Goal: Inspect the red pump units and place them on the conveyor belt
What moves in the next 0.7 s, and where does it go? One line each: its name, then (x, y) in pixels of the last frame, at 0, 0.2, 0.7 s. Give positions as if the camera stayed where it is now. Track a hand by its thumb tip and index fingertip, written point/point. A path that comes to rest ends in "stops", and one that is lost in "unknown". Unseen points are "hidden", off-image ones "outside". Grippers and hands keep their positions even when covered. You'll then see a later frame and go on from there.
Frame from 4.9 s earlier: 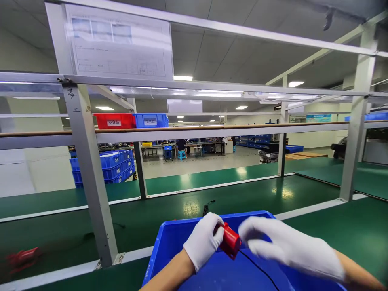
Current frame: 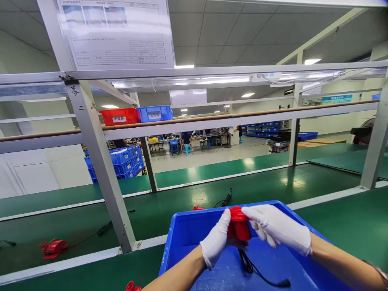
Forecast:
red pump with black cord: (239, 226) (234, 227) (235, 241)
left hand: (228, 209)/(246, 223) (223, 205)/(246, 235) (225, 208)/(248, 232)
right hand: (237, 206)/(248, 228) (238, 216)/(248, 237) (245, 236)/(255, 253)

